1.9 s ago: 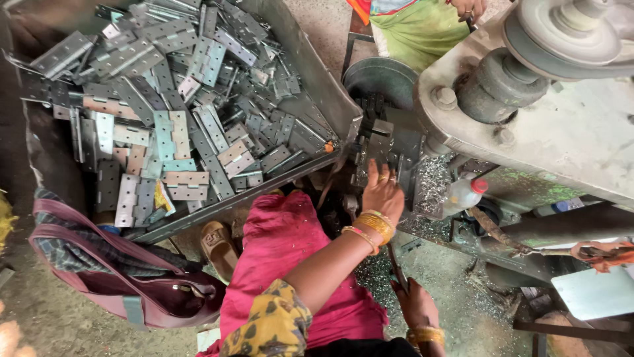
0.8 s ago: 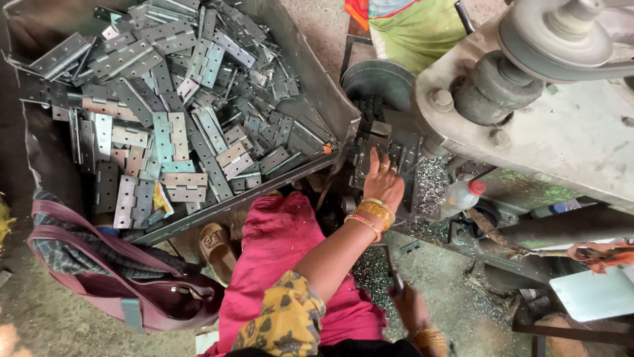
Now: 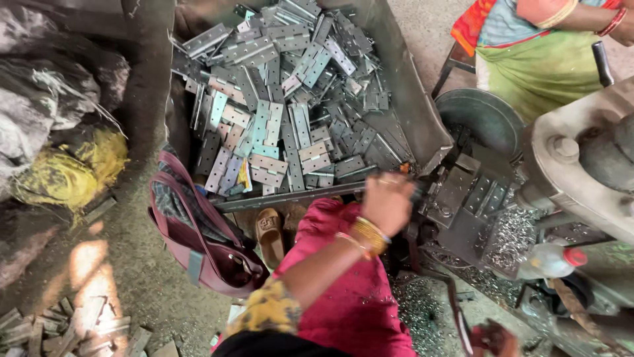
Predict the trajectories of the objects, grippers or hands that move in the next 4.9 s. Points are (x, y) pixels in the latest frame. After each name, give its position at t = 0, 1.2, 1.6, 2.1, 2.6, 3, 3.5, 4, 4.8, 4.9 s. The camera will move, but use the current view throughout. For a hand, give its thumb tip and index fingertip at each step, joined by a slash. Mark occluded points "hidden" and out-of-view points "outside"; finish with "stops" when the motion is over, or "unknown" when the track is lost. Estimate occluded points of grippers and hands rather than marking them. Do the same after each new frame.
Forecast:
metal lever handle: (464, 327) (460, 299) (469, 307) (495, 307) (495, 307) (481, 284) (441, 319) (439, 314) (438, 317) (445, 311)
steel hinge: hidden (371, 128) (396, 172) (434, 247) (445, 258) (471, 227) (478, 214) (479, 208) (485, 190) (486, 186)
left hand: (407, 200)/(411, 184) (383, 149)/(383, 144) (385, 180)/(379, 166) (423, 248)/(425, 233) (430, 243)/(429, 231) (455, 227)/(458, 211) (460, 234)/(457, 229) (467, 224)/(465, 215) (464, 209)/(464, 204) (462, 212)/(466, 202)
right hand: (473, 324)/(491, 314) (472, 307)/(486, 298) (447, 295)/(461, 282) (437, 274)/(441, 248) (444, 280)/(448, 256) (477, 294)/(498, 273) (432, 326)/(442, 328) (435, 321)/(446, 326) (425, 322)/(433, 328) (440, 323)/(450, 323)

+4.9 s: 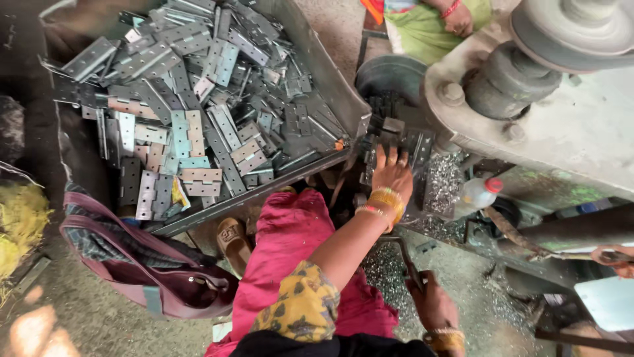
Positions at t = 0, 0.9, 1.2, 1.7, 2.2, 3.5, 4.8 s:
metal lever handle: (413, 273) (424, 258) (405, 279) (407, 279) (410, 275) (448, 259) (433, 257)
steel hinge: (413, 151) (412, 193) (407, 178) (409, 170) (407, 161) (424, 149) (424, 149)
steel hinge: hidden hidden hidden hidden hidden (330, 159) (410, 194)
left hand: (402, 180)/(404, 170) (396, 214)/(393, 210) (395, 203)/(394, 201) (400, 193)/(400, 184) (398, 191)/(399, 179) (323, 158)/(329, 145) (416, 211)/(405, 206)
right hand: (410, 285)/(419, 281) (435, 261)/(441, 250) (399, 289)/(407, 284) (403, 287)/(410, 291) (404, 291)/(411, 293) (394, 244)/(405, 225) (433, 269)/(442, 258)

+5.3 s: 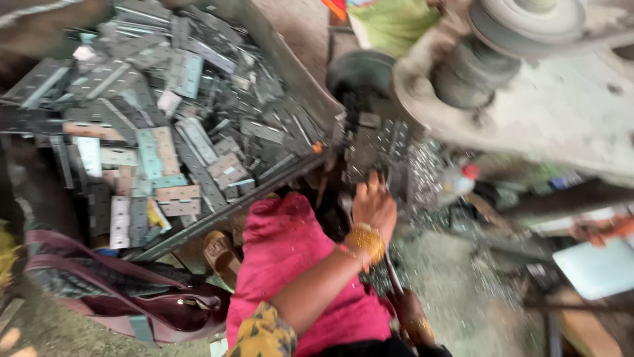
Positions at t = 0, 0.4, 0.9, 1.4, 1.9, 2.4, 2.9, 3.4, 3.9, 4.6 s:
metal lever handle: (394, 280) (402, 271) (404, 273) (409, 260) (403, 274) (416, 256) (408, 253) (400, 278) (410, 263) (406, 269)
steel hinge: (384, 180) (385, 169) (387, 166) (390, 154) (394, 145) (394, 199) (385, 193) (384, 179) (387, 170) (385, 158)
left hand: (388, 208)/(384, 201) (388, 190)/(385, 187) (385, 188)/(385, 182) (385, 182)/(384, 174) (389, 174)/(389, 169) (395, 216)/(396, 205) (372, 217)/(373, 203) (385, 202)/(382, 195) (385, 193)/(382, 183) (379, 187)/(378, 179)
right hand: (390, 293)/(401, 288) (399, 277)/(410, 280) (396, 279)/(404, 282) (402, 276)/(410, 281) (404, 278)/(415, 283) (424, 258)/(429, 251) (411, 264)/(421, 259) (398, 285)/(407, 288) (400, 275)/(406, 281) (400, 282)/(410, 289)

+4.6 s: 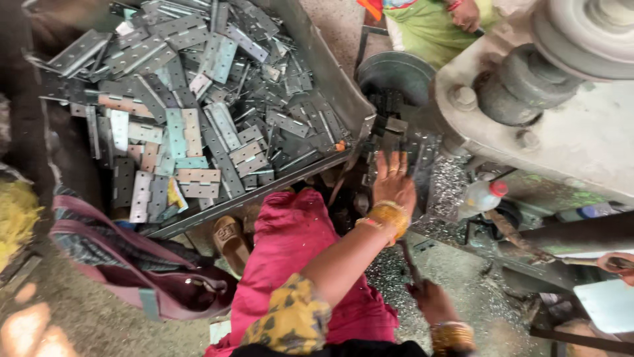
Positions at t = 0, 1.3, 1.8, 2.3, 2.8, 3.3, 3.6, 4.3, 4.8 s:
metal lever handle: (413, 272) (414, 276) (423, 256) (408, 277) (410, 282) (414, 270) (416, 267) (414, 270) (408, 276)
steel hinge: (414, 157) (425, 145) (425, 145) (425, 145) hidden hidden hidden hidden hidden
steel hinge: hidden (366, 163) (409, 185) (413, 175) (418, 162) (415, 154) (419, 195) (412, 182) (412, 172)
left hand: (400, 186)/(400, 178) (353, 172)/(358, 162) (408, 198)/(403, 189) (410, 186)/(407, 174) (407, 184)/(406, 176) (408, 185)/(405, 173) (414, 212)/(416, 199) (404, 204)/(400, 202) (404, 186)/(404, 171)
right hand: (406, 285)/(415, 293) (407, 283)/(416, 288) (419, 275)/(429, 278) (405, 281)/(412, 282) (404, 286)/(413, 291) (406, 280)/(418, 286) (407, 278)/(421, 285) (407, 280)/(420, 286) (403, 280)/(413, 283)

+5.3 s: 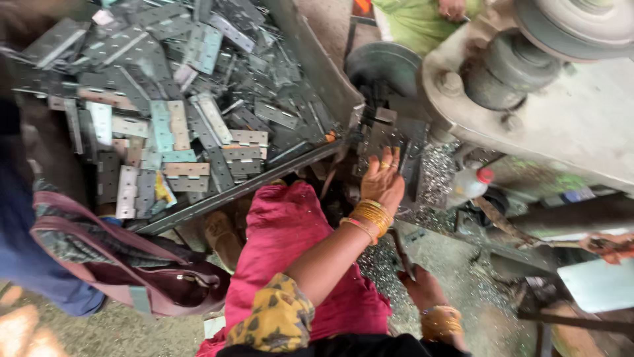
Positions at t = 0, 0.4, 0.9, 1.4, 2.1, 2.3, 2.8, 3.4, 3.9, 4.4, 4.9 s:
metal lever handle: (406, 263) (405, 264) (409, 265) (409, 263) (450, 254) (428, 236) (405, 268) (413, 255) (400, 271) (401, 269) (406, 258)
steel hinge: (405, 161) (407, 151) (411, 137) (411, 137) (411, 137) (411, 137) (411, 137) (411, 137) hidden hidden hidden
steel hinge: (276, 115) (276, 115) (276, 115) (278, 96) (379, 215) (401, 187) (400, 174) (404, 160) (403, 148) (408, 141) (407, 171)
left hand: (393, 176)/(389, 173) (391, 176)/(389, 169) (332, 155)/(327, 142) (287, 115)/(288, 116) (367, 210)/(370, 199) (391, 193)/(393, 180) (399, 193)/(395, 191) (395, 190)/(393, 185) (393, 176)/(393, 164) (399, 160)/(402, 143) (418, 197)/(420, 190)
right hand: (399, 268)/(408, 271) (397, 275)/(405, 279) (401, 276)/(411, 279) (403, 273)/(417, 268) (390, 227)/(384, 211) (423, 230)/(442, 206) (401, 273)/(413, 278) (403, 277)/(410, 281) (397, 273)/(407, 279) (391, 275)/(402, 281) (400, 269)/(414, 274)

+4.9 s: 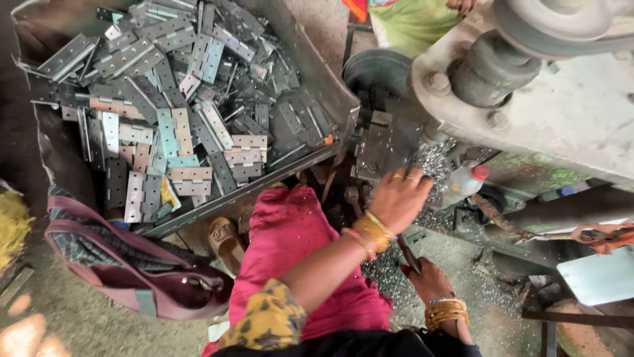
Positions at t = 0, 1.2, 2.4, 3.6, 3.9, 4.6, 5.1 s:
steel hinge: (404, 171) (401, 179) (400, 149) (410, 140) stops
steel hinge: (214, 125) (214, 125) (214, 125) (379, 169) (406, 194) (398, 177) (400, 167)
left hand: (417, 196)/(419, 189) (397, 201)/(393, 201) (395, 178)/(397, 163) (378, 183)/(389, 174) (407, 216)/(400, 195) (392, 193)/(390, 183) (399, 191)/(394, 181)

